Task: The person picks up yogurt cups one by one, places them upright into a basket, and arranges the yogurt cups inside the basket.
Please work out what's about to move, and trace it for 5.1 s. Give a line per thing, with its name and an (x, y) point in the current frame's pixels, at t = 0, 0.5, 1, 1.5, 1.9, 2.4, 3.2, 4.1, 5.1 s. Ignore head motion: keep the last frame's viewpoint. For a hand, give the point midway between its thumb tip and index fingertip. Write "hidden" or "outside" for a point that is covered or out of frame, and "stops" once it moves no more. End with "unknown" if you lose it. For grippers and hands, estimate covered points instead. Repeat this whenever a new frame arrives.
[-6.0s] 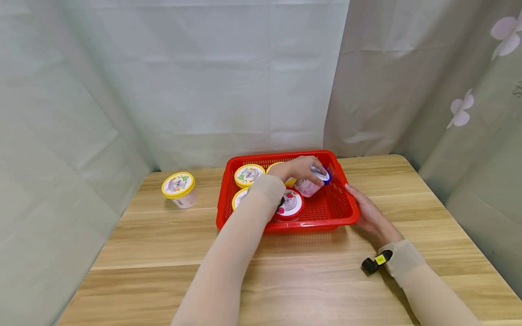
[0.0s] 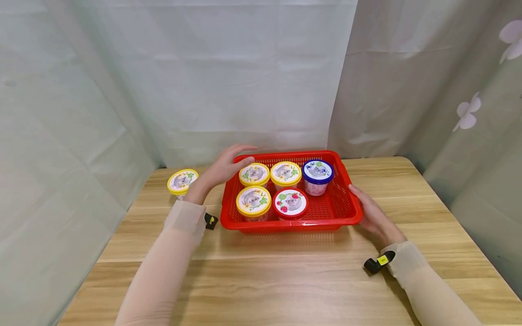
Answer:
left hand: (246, 155) (235, 156) (226, 158) (219, 162) (214, 165) (207, 167) (191, 174) (182, 179) (182, 181)

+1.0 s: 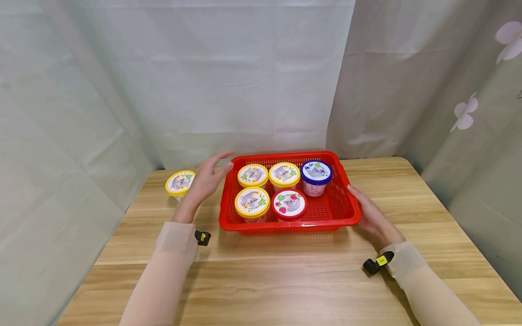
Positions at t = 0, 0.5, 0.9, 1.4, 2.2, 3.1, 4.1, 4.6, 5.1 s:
yogurt cup with yellow lid: (182, 187) (182, 187) (182, 187) (182, 187) (184, 187) (186, 188) (187, 187) (187, 187) (193, 179)
left hand: (224, 159) (218, 163) (213, 166) (206, 168) (189, 175) (181, 181) (180, 182) (181, 181) (186, 173)

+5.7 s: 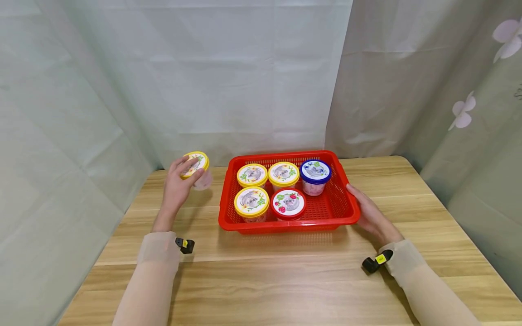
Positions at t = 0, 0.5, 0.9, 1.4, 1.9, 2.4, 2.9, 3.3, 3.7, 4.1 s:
yogurt cup with yellow lid: (197, 169) (201, 162) (206, 158) (210, 154) (218, 150) (227, 145) (240, 142) (252, 141) (262, 143) (271, 146)
left hand: (190, 165) (195, 159) (199, 156) (203, 151) (211, 147) (220, 142) (234, 140) (247, 140) (257, 141) (267, 143)

